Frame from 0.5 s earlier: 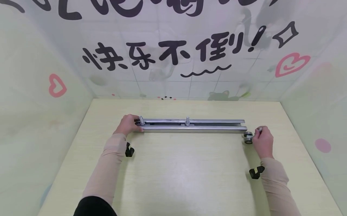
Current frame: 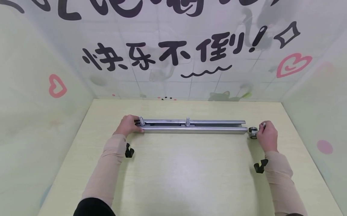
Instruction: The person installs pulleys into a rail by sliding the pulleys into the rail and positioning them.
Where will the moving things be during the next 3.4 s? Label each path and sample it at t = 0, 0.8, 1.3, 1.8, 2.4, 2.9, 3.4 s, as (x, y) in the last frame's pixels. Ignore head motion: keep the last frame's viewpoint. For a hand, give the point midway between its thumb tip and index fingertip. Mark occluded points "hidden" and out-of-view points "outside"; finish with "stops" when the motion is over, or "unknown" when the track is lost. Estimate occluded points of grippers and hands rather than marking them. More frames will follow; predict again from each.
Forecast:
metal pulley with bolt: (254, 132) (250, 127) (248, 126) (247, 126) (246, 126) (241, 125) (235, 125)
right hand: (256, 126) (249, 120) (245, 120) (244, 120) (242, 120) (236, 121) (230, 121)

